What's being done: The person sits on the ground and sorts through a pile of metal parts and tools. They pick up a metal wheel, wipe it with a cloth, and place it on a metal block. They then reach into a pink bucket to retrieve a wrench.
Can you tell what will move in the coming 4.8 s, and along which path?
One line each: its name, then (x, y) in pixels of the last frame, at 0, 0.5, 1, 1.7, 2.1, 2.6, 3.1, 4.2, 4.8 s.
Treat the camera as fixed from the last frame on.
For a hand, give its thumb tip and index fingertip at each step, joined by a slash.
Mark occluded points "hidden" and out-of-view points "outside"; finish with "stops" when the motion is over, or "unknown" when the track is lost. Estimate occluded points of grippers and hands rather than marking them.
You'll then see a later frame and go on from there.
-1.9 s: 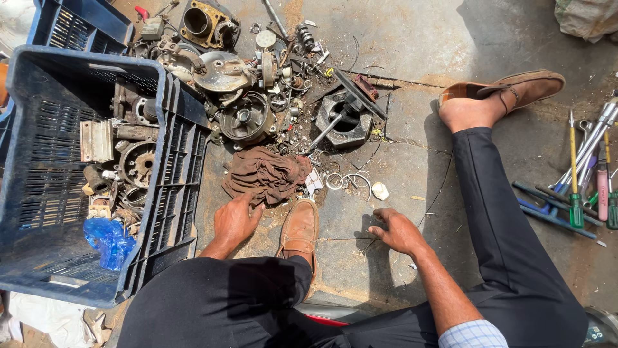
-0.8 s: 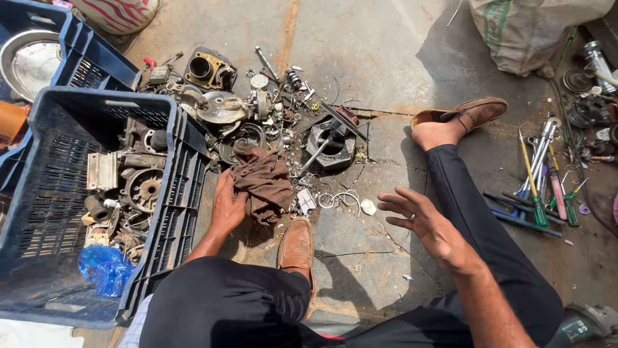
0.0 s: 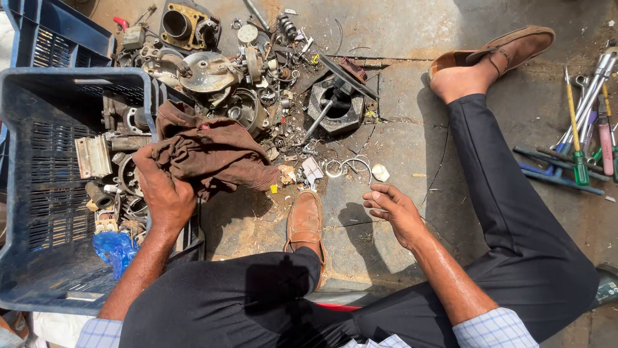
brown cloth rag: (210, 153) (202, 207) (206, 221) stops
round metal drum housing: (241, 111) (241, 111) (241, 111) (241, 111) (241, 111) (241, 111) (241, 111) (240, 114) (231, 151)
small shiny metal piece: hidden (243, 172) (243, 172) (239, 159) (236, 153) (240, 161) hidden hidden hidden
left hand: (171, 179)/(159, 149) (192, 228)/(189, 196) (236, 183)/(237, 165) (245, 155)/(247, 152) (242, 157)/(244, 151) (246, 164)/(241, 157) (242, 171)/(236, 163) (253, 136)/(244, 128) (237, 173)/(230, 162)
right hand: (375, 194)/(370, 187) (381, 193)/(379, 185) (378, 201)/(380, 196) (383, 207)/(390, 199) (385, 207)/(392, 198) (384, 211)/(392, 201) (385, 211)/(394, 201) (389, 212)/(398, 203) (385, 209)/(392, 198)

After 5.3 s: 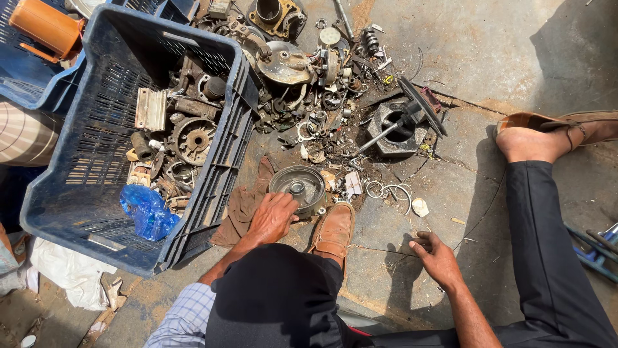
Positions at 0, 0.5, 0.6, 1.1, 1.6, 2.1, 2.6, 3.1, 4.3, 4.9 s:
round metal drum housing: (296, 189) (329, 185) (347, 186) (338, 185) (312, 190) (402, 206) stops
spoked metal wheel with shaft: (415, 111) (415, 111) (415, 111) (415, 111) (415, 111) (415, 111) (415, 111) (412, 110) (413, 138) (436, 192)
left hand: (297, 216)/(293, 209) (322, 214)/(322, 206) (337, 212)/(338, 205) (329, 217)/(329, 200) (307, 222)/(307, 207) (382, 224)/(385, 225) (367, 225)/(382, 216) (331, 231)/(341, 218) (335, 228)/(341, 217) (381, 206)/(390, 157)
right hand: (412, 244)/(420, 235) (408, 244)/(417, 235) (410, 244)/(419, 235) (389, 223)/(414, 204) (371, 212)/(377, 193) (434, 254)/(443, 244) (423, 238)/(435, 221) (409, 137)/(436, 114) (418, 145)/(433, 144) (450, 215)/(479, 189)

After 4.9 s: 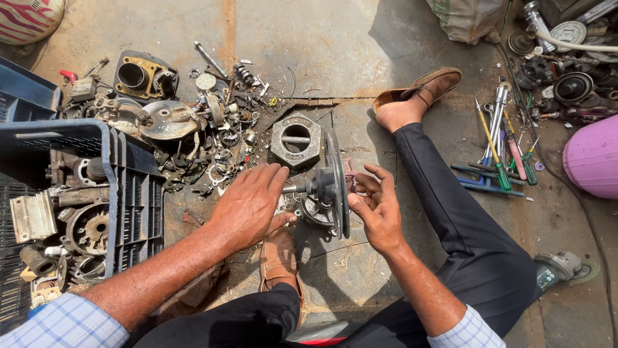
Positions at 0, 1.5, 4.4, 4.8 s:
round metal drum housing: (319, 208) (307, 196) hidden hidden
spoked metal wheel with shaft: (330, 184) (198, 155) (409, 198) (409, 198)
pink plastic bucket: (592, 157) (592, 157) outside outside
left hand: (292, 215)/(282, 170) (203, 183)/(196, 193) (293, 153)/(281, 134) (410, 187)/(417, 165)
right hand: (351, 197)/(367, 167) (309, 227)/(308, 217) outside outside

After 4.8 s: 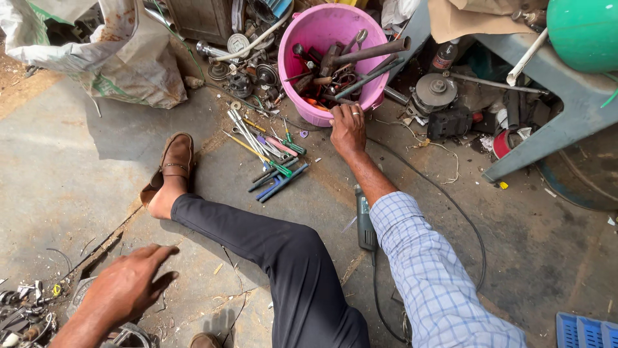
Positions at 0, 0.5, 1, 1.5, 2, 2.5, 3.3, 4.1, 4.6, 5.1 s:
pink plastic bucket: (334, 64) (335, 71) (327, 72) (324, 79) (322, 85) (323, 73) (320, 82) (317, 86) stops
metal-handled hammer: (362, 55) (362, 55) (362, 55) (343, 70) (357, 97) (339, 220) (291, 211) stops
left hand: (172, 277)/(172, 250) (267, 216)/(258, 193) (316, 127)/(283, 109) (316, 132)/(286, 110) (311, 134)/(283, 116) (312, 128)/(288, 114) (311, 138)/(283, 122) (305, 142)/(287, 128) (306, 142)/(287, 129) (302, 141)/(283, 123)
right hand: (333, 120)/(334, 115) (339, 133)/(336, 125) (336, 146)/(335, 135) (363, 95)/(377, 74) (385, 149)/(402, 135) (358, 262)/(366, 259) (310, 84)/(309, 68) (306, 82)/(298, 67) (315, 85)/(307, 74) (318, 70)/(317, 57)

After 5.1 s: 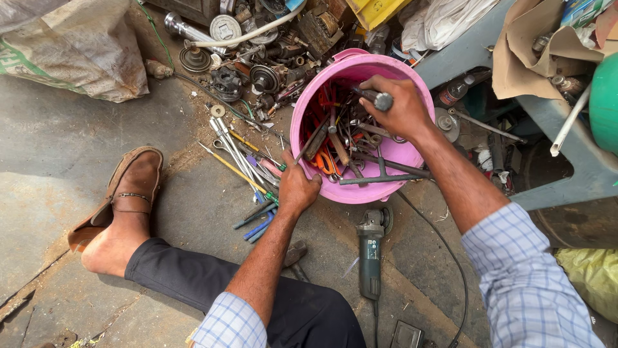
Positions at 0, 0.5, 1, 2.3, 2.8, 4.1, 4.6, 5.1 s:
pink plastic bucket: (362, 128) (369, 109) (364, 101) (362, 97) (356, 101) (363, 103) (357, 91) (354, 94)
pair of steel chisels: (373, 97) (434, 249) (323, 273) (308, 272) stops
long silver metal rod: hidden hidden hidden (385, 149) (341, 279) (317, 258) stops
T-handle socket wrench: (380, 179) (380, 179) (380, 179) (380, 179) (380, 179) (456, 169) (397, 273) (289, 200)
left hand: (313, 176)/(291, 150) (329, 150)/(310, 127) (330, 148)/(309, 129) (334, 146)/(306, 125) (329, 151)/(305, 134) (334, 152)/(310, 133) (336, 145)/(307, 129) (332, 149)/(307, 134)
right hand: (360, 101)/(362, 86) (435, 261)/(438, 246) (335, 290)/(323, 282) (415, 189)/(420, 180) (367, 308)/(367, 302) (444, 174)/(452, 177) (390, 264)/(388, 262) (283, 215)/(279, 219)

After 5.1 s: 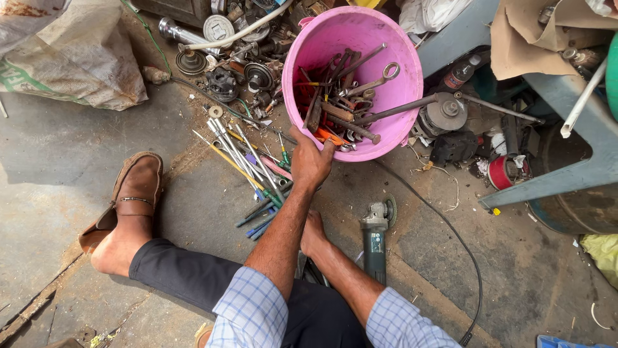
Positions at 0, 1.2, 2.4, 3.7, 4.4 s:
pink plastic bucket: (352, 84) (353, 90) (332, 87) stops
long screwdriver: hidden (326, 113) (177, 339) (182, 342) outside
left hand: (327, 144)/(302, 130) (325, 152)/(300, 135) outside outside outside
right hand: (285, 212)/(281, 215) (323, 103)/(321, 93) outside/(175, 336) outside/(210, 319) outside/(201, 337)

